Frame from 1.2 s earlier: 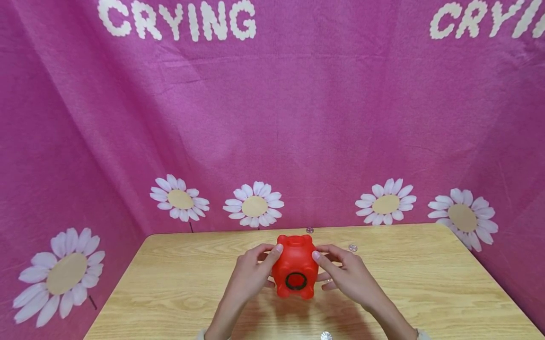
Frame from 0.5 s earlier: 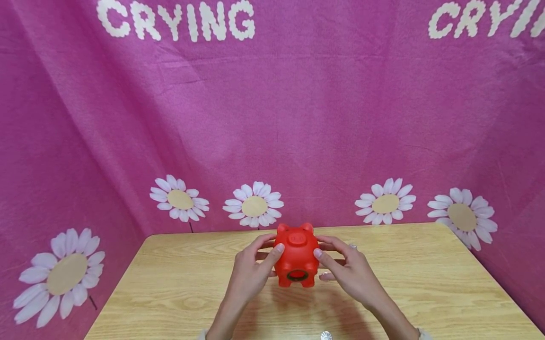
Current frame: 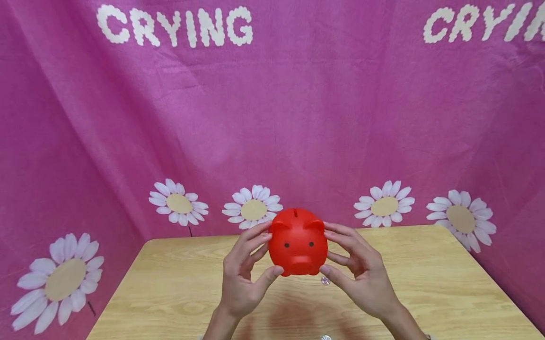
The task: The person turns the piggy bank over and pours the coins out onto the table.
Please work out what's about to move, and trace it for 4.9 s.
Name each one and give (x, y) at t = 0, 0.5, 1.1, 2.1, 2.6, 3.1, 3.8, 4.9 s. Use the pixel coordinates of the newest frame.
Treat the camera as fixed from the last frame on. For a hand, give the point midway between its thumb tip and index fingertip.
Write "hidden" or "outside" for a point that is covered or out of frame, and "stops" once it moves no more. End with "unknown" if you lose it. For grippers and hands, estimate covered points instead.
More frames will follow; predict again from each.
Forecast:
red piggy bank: (298, 243) (298, 243) (296, 245) (295, 257) (296, 258) (294, 262) (292, 275) (291, 279)
left hand: (282, 243) (282, 246) (282, 240) (285, 244) (287, 248) (286, 253) (286, 264) (287, 265)
right hand: (322, 245) (321, 247) (319, 245) (312, 250) (313, 249) (310, 253) (305, 266) (305, 271)

